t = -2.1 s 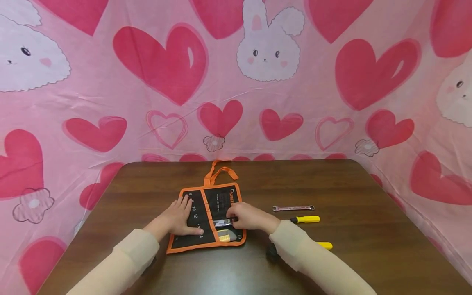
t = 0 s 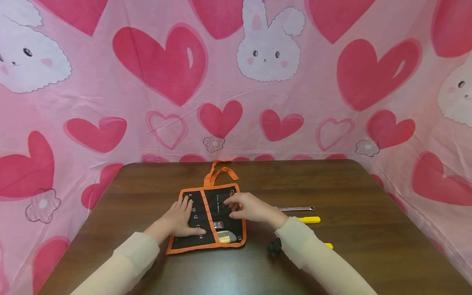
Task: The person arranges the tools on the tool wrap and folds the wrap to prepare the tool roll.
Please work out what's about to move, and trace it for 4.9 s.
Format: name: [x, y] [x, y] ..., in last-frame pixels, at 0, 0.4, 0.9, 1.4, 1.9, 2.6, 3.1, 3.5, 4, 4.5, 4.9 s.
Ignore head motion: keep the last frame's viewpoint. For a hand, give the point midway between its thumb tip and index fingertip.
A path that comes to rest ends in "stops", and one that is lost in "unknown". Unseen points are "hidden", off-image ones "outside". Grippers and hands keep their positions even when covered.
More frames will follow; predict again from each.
right hand: [226, 212] [238, 202] [257, 193] [276, 188] [294, 191] [302, 201] [302, 211] [305, 213] [306, 213] [308, 212] [306, 209]

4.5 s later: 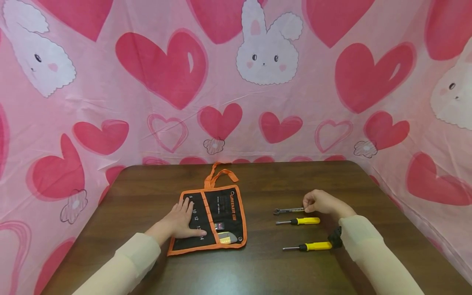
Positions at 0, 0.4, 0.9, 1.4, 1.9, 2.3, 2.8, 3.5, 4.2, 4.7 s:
silver combination wrench: [294, 210] [291, 207] [287, 202] [281, 198] [271, 198] [260, 200] [248, 203] [237, 207] [231, 210] [229, 214]
right hand: [307, 212] [305, 209] [301, 205] [295, 199] [283, 199] [271, 200] [259, 201] [246, 202] [240, 208] [237, 213]

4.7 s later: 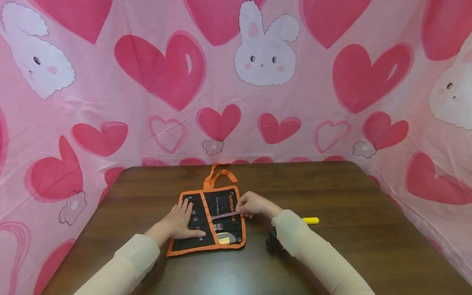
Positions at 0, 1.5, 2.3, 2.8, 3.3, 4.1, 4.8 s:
silver combination wrench: [228, 215] [216, 217] stops
right hand: [236, 214] [219, 221] [212, 219] [224, 204] [250, 191] [285, 195] [306, 212]

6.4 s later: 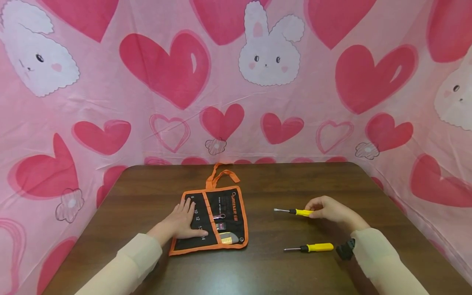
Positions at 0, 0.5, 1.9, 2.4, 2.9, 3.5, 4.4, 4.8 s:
yellow-handled screwdriver: [296, 211] [287, 197] [248, 188] [239, 196] [235, 204] [228, 205] [219, 208] [219, 209]
right hand: [309, 217] [299, 200] [258, 189] [249, 198] [243, 204] [235, 205] [225, 209] [224, 209]

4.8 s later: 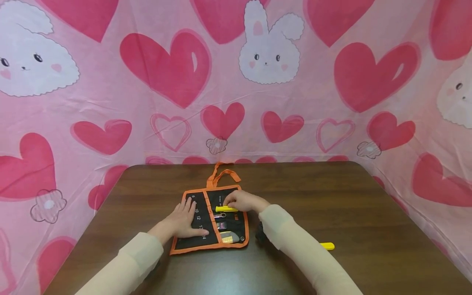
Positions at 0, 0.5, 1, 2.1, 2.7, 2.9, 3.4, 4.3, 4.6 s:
right hand: [224, 209] [221, 207] [218, 208] [223, 198] [241, 191] [247, 190] [270, 197] [301, 231] [309, 239]

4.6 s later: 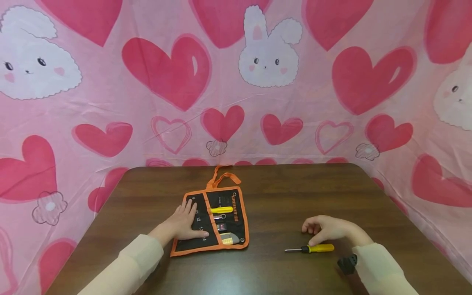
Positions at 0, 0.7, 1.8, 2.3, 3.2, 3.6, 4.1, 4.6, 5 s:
yellow-handled screwdriver: [310, 249] [312, 251] [299, 235] [286, 214] [264, 187] [253, 182] [241, 182] [229, 191] [227, 198]
right hand: [308, 240] [316, 250] [306, 237] [293, 216] [269, 190] [256, 184] [242, 185] [232, 192] [231, 200]

